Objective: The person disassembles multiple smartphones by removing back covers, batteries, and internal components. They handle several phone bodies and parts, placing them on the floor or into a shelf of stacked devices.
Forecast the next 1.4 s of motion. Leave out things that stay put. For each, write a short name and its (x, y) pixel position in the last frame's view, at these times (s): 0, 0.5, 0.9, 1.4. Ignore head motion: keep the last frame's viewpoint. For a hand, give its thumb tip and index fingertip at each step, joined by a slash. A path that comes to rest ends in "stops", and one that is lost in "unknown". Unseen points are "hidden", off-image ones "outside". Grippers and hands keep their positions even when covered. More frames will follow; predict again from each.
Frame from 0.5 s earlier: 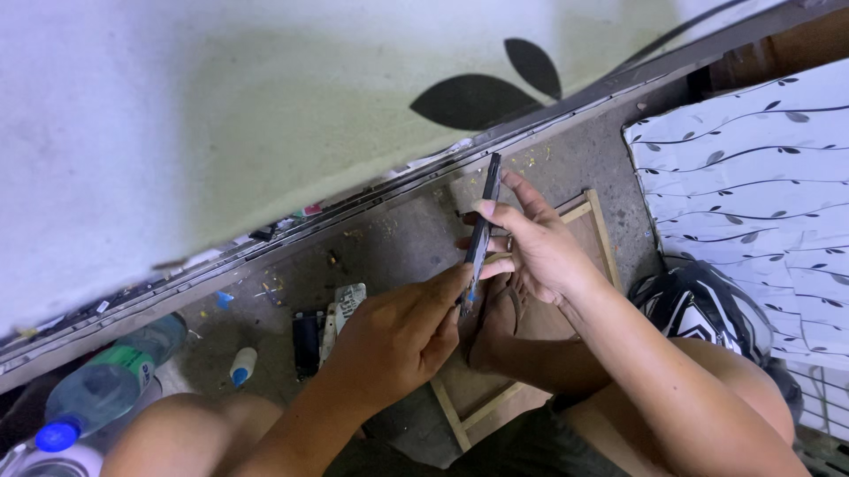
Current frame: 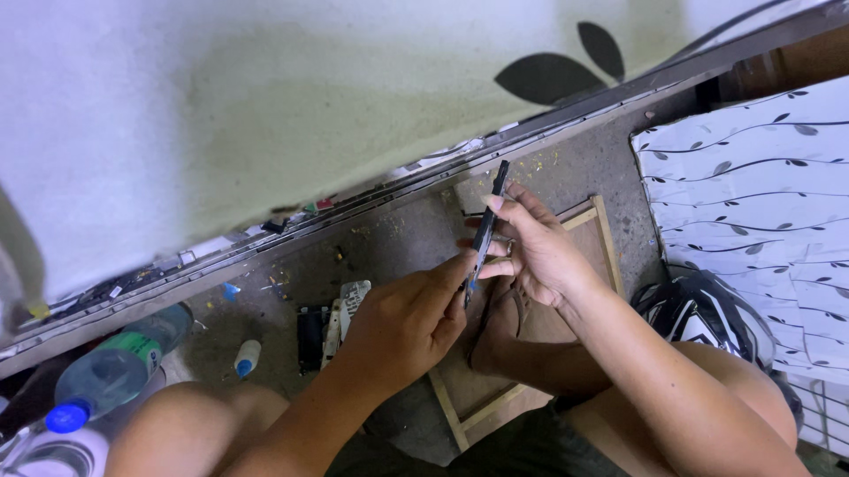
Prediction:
black smartphone with exposed internals: (486, 232) (486, 227) (479, 237) (475, 253)
left hand: (460, 300)/(467, 248) (455, 303)/(463, 260) (458, 304)/(455, 227) (455, 291)/(450, 219)
right hand: (499, 201)/(493, 185) (491, 209)/(512, 171) (473, 233)/(504, 167) (467, 254)/(486, 175)

